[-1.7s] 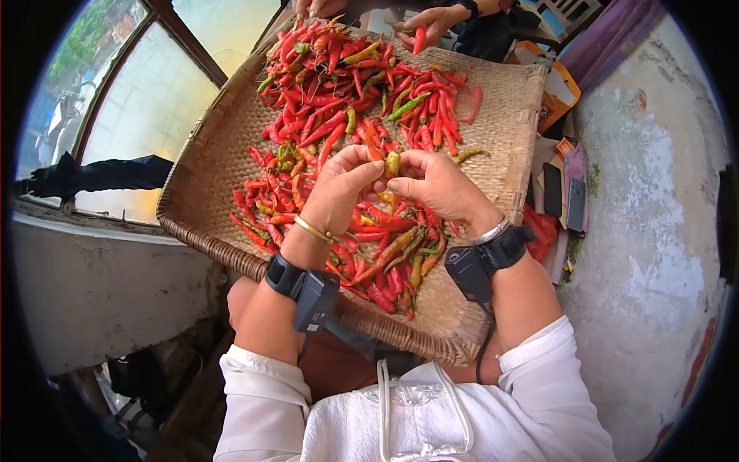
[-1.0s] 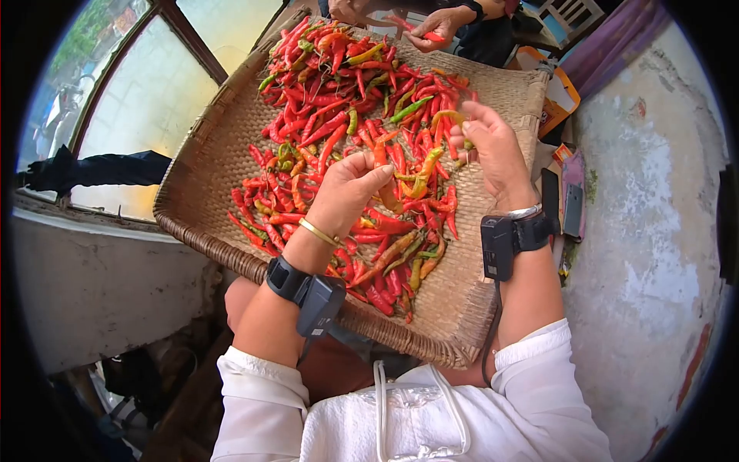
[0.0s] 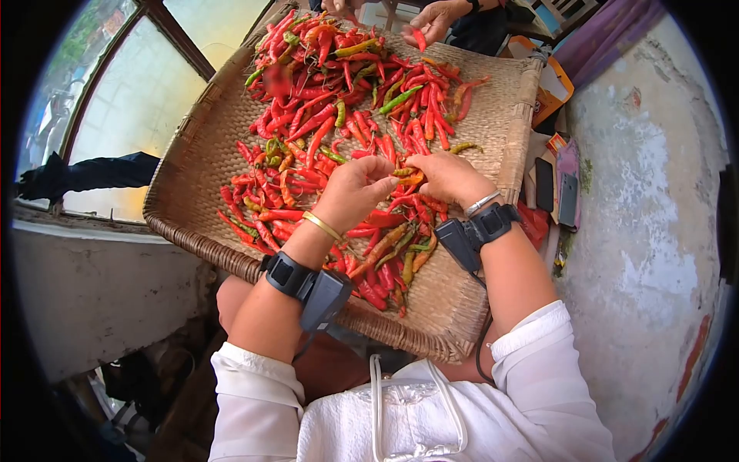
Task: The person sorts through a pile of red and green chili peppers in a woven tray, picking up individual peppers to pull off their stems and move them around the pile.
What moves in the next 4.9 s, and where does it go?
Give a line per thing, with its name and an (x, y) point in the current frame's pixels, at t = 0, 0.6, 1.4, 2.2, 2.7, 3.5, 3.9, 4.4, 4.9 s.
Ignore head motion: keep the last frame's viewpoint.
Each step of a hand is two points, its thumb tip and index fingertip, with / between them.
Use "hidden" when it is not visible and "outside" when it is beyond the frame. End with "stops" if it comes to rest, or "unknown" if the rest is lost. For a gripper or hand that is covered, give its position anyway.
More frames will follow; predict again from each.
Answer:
orange-green chili pepper: (403, 173) (395, 171) (408, 151) hidden hidden hidden hidden hidden hidden
yellow-orange chili pepper: (415, 180) (432, 122) hidden hidden hidden hidden hidden hidden hidden
orange-red chili pepper: hidden hidden hidden (386, 192) (465, 117) (464, 120) hidden hidden hidden
red chili pepper: hidden hidden hidden hidden hidden (368, 171) (410, 110) (464, 119) (464, 119)
red chili pepper: hidden hidden hidden hidden hidden hidden hidden (357, 196) (386, 162)
left hand: (395, 181)/(392, 172) (390, 180)/(385, 179) (372, 155)/(371, 152) (376, 189)/(375, 184) (325, 184)/(325, 166) (351, 180)/(353, 173) (333, 213)/(331, 200) (345, 205)/(348, 194) (357, 181)/(358, 160)
right hand: (425, 186)/(412, 172) (419, 142)/(418, 149) (424, 173)/(430, 180) (385, 203)/(385, 193) (479, 94)/(463, 101) (365, 195)/(368, 188) (434, 121)/(428, 135) (386, 157)/(378, 153) (406, 152)/(406, 165)

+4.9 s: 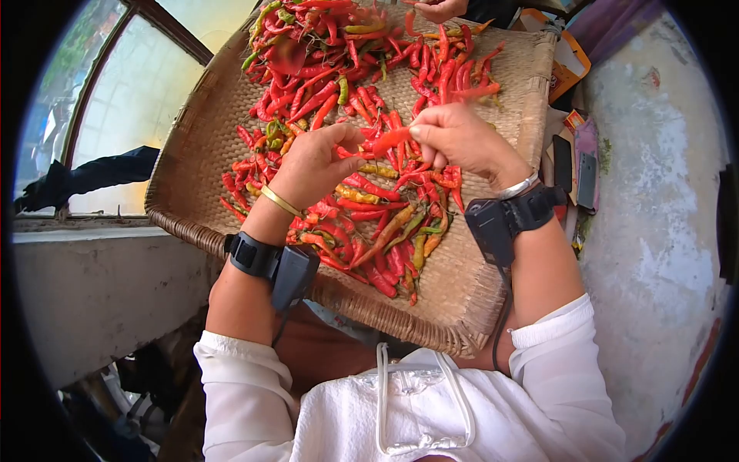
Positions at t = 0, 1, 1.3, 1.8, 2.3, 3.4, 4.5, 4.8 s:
yellowish chili pepper: hidden (388, 163) (432, 135) hidden hidden hidden hidden hidden
red chili pepper: hidden (384, 193) (384, 193) (385, 191) (386, 185) (384, 179) (403, 124) (462, 60)
left hand: (359, 162)/(360, 139) (359, 193)/(365, 180) (366, 196)/(371, 182) (365, 198)/(366, 189) (370, 187)/(373, 176) (364, 186)/(366, 177) (403, 157)/(393, 148) (388, 155)/(390, 132)
right hand: (412, 128)/(413, 143) (432, 153)/(440, 149) (451, 112)/(457, 102) (436, 156)/(427, 134) (413, 130)/(427, 138) (412, 162)/(405, 145) (403, 123)/(406, 128) (502, 62)/(496, 61)

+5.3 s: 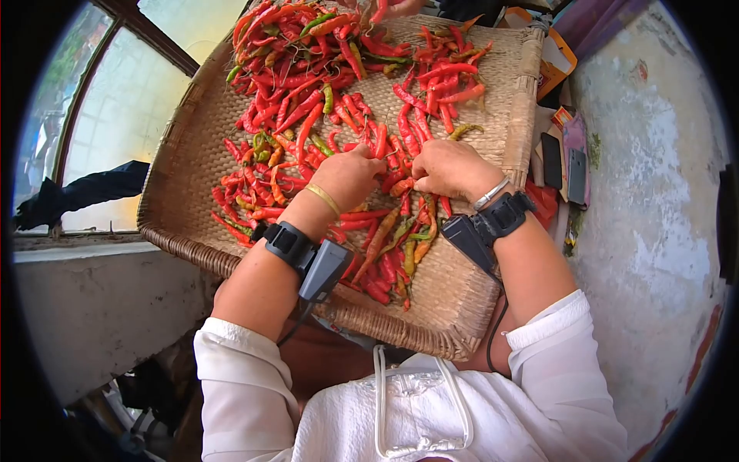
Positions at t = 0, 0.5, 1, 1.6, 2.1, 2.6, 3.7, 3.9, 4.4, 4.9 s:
orange chili pepper: (402, 186) (398, 188) (406, 175) (405, 174) (384, 130) (419, 141) hidden hidden hidden hidden
olive-green chili pepper: hidden hidden hidden hidden hidden hidden hidden (421, 207) (464, 86) (455, 81)
small red chili pepper: hidden hidden hidden hidden hidden hidden (394, 158) (385, 141) (381, 140) (389, 158)
left hand: (370, 183)/(378, 172) (379, 197)/(383, 182) (383, 194)/(381, 181) (402, 180)/(403, 167) (395, 160)/(389, 162) (383, 168)/(376, 160) (391, 167)/(386, 160) (388, 147)/(384, 145) (383, 138)/(382, 133) (401, 169)/(394, 157)
right hand: (419, 187)/(421, 178) (421, 194)/(420, 188) (410, 145)/(405, 142) (396, 140)/(404, 150) (434, 101)/(430, 99) (423, 124)/(426, 131) (436, 205)/(430, 200) (426, 192)/(421, 192) (473, 88)/(475, 79) (399, 147)/(406, 151)

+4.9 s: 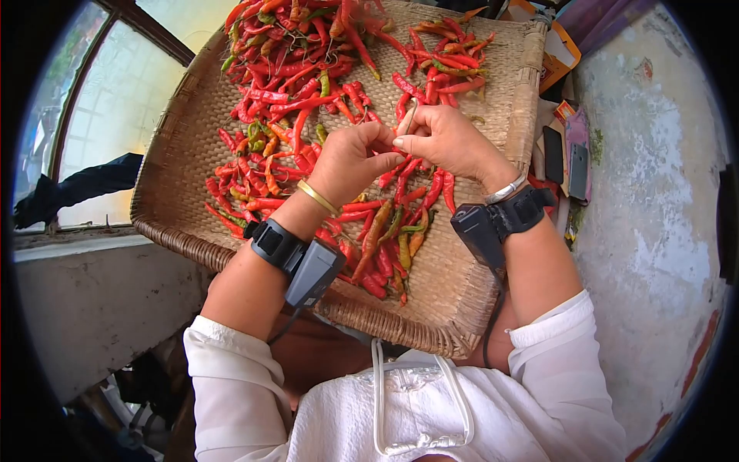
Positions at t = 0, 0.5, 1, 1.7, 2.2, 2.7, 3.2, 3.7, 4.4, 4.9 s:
red chili pepper: hidden hidden hidden hidden hidden hidden hidden (370, 162) (424, 57) hidden
left hand: (399, 159)/(392, 147) (398, 193)/(396, 185) (366, 216)/(367, 204) (370, 213)/(369, 206) (378, 216)/(374, 213) (367, 217)/(366, 215) (360, 215)/(358, 215) (350, 155)/(353, 147) (350, 149)/(349, 144) (335, 140)/(340, 139)
right hand: (397, 137)/(404, 141) (448, 134)/(461, 129) (445, 209)/(451, 195) (451, 90)/(446, 93) (432, 75)/(405, 78) (447, 68)/(416, 70) (426, 82)/(401, 84) (372, 124)/(361, 126) (437, 67)/(430, 54) (351, 179)/(341, 170)

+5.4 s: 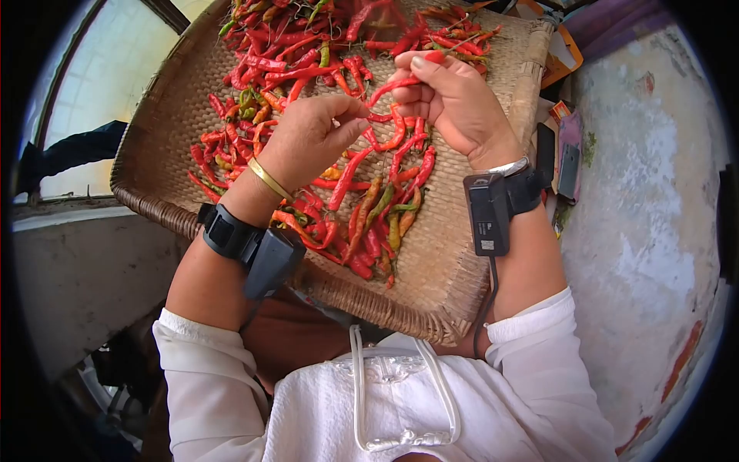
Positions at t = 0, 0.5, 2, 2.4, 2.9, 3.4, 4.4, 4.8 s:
red chili pepper: hidden hidden hidden (345, 109) (341, 106) (381, 71) hidden hidden
green chili pepper: (324, 119) (324, 119) hidden hidden hidden (340, 125) (333, 122) (343, 119)
left hand: (363, 126)/(362, 115) (353, 176)/(349, 159) (326, 138)/(336, 135) (322, 140)/(332, 140) (329, 137)/(333, 131) (325, 116)/(330, 99) (282, 104)/(272, 82) (288, 124)/(279, 94)
right hand: (413, 60)/(399, 67) (407, 68)/(387, 71) (398, 52)/(381, 58) (354, 111)/(349, 108) (350, 111)/(349, 112) (394, 82)/(396, 85) (367, 136)/(375, 125) (367, 139)/(373, 127)

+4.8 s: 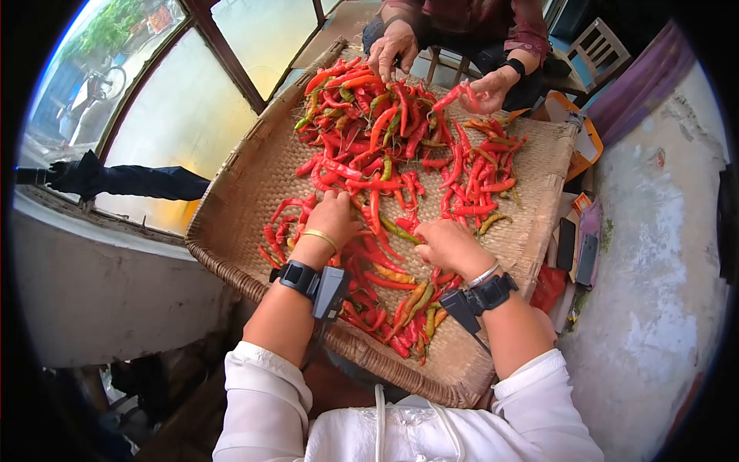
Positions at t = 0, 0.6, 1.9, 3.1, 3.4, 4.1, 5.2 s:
green chili pepper: (400, 231) (411, 231) (441, 193) hidden hidden hidden hidden
red chili pepper: hidden hidden hidden (392, 193) (439, 203) hidden hidden
left hand: (353, 226)/(347, 198) (400, 242)/(409, 218) (377, 216)/(375, 195) (389, 204)/(382, 190) (430, 226)/(427, 210) (384, 221)/(383, 207) (386, 240)/(376, 233)
right hand: (418, 250)/(422, 240) (411, 241)/(417, 229) (453, 190)/(450, 187) (425, 205)/(420, 202) (430, 200)/(422, 206) (445, 190)/(433, 192) (459, 186)/(446, 188)

